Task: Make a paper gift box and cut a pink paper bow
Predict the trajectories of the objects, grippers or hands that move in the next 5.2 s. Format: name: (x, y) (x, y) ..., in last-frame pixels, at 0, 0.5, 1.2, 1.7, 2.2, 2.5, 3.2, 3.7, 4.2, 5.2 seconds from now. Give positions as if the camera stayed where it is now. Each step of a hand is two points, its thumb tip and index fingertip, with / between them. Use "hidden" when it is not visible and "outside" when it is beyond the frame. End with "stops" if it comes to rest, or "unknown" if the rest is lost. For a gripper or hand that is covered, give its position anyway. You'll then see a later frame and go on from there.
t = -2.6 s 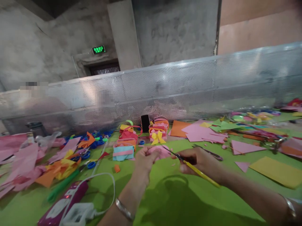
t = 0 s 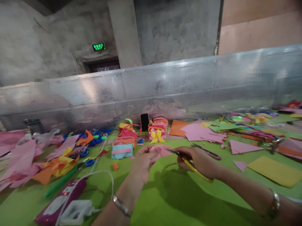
pink paper bow cutout: (161, 152) (171, 163) (177, 150) (176, 160) (163, 151) (158, 150) (152, 147) stops
scissors with yellow and red handles: (186, 161) (186, 154) (196, 150) (197, 156) (184, 160) (185, 157) (178, 167) (178, 166) (178, 166) (179, 169)
left hand: (163, 151)/(158, 149) (173, 163)/(168, 155) (167, 148)/(164, 148) (183, 168)/(178, 165) (172, 158)/(170, 156) (166, 154)/(163, 150) (160, 150)/(157, 148) (159, 151)/(157, 148) (160, 151)/(157, 148) (157, 149)/(157, 149)
right hand: (179, 164)/(174, 158) (178, 154)/(175, 143) (182, 149)/(178, 139) (183, 158)/(176, 146) (172, 159)/(171, 151) (172, 158)/(173, 152) (170, 167)/(169, 159) (170, 167)/(171, 164) (169, 166)/(176, 171) (169, 169)/(177, 175)

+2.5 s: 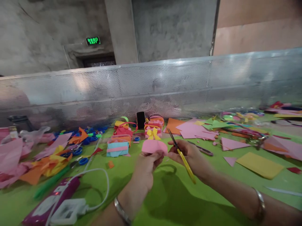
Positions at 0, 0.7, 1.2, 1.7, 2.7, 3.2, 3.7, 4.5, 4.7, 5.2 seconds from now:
pink paper bow cutout: (154, 148) (148, 145) (148, 145) (148, 145) (148, 145) (152, 147) (152, 147) (158, 149) stops
scissors with yellow and red handles: (181, 154) (173, 164) (174, 163) (174, 163) (174, 165) (175, 165) (175, 165) (175, 162) stops
left hand: (162, 152)/(160, 147) (156, 148)/(153, 146) (155, 149)/(153, 146) (156, 149)/(153, 146) (153, 147)/(153, 147) (156, 148)/(157, 148) (157, 148)/(158, 148) (163, 151)/(163, 152) stops
right hand: (167, 155)/(169, 149) (165, 164)/(165, 156) (165, 164)/(167, 161) (165, 163)/(172, 168) (164, 166)/(172, 172) (166, 163)/(170, 171) (170, 164)/(174, 173) (172, 163)/(170, 164) stops

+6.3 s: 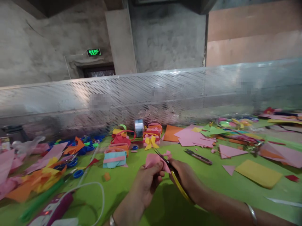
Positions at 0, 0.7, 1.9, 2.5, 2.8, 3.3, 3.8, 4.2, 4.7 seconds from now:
pink paper bow cutout: (157, 161) (143, 156) (172, 165) (165, 170) (163, 166) (162, 164) (163, 161) (159, 164) (164, 163)
scissors with yellow and red handles: (173, 173) (176, 173) (215, 160) stops
left hand: (163, 163)/(163, 165) (150, 156)/(151, 157) (172, 167)/(171, 160) (173, 168)/(169, 166) (172, 167)/(167, 165) (169, 166)/(165, 162) (165, 166)/(163, 164) (170, 165)/(168, 166) (172, 172)/(168, 165)
right hand: (169, 169)/(169, 174) (176, 180)/(173, 178) (172, 165)/(176, 167) (168, 169)/(172, 171) (171, 168)/(170, 167) (170, 168)/(170, 169) (170, 161)/(175, 163) (162, 179)/(165, 168) (169, 163)/(168, 165)

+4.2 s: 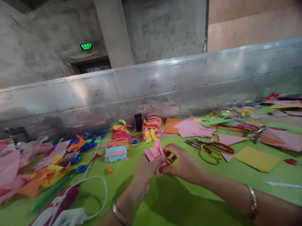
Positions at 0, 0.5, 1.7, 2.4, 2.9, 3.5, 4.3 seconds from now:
pink paper bow cutout: (157, 155) (162, 154) (165, 157) (164, 157) (162, 158) (160, 158) (156, 153)
left hand: (168, 156)/(166, 157) (170, 162)/(167, 156) (164, 159)/(163, 155) (164, 157)/(162, 153) (164, 156)/(162, 156) (166, 161)/(163, 160) (161, 154)/(157, 154)
right hand: (161, 169)/(164, 159) (167, 154)/(166, 156) (168, 158)/(168, 158) (169, 160)/(167, 159) (171, 160)/(171, 160) (169, 159)/(171, 159) (201, 131)/(202, 132)

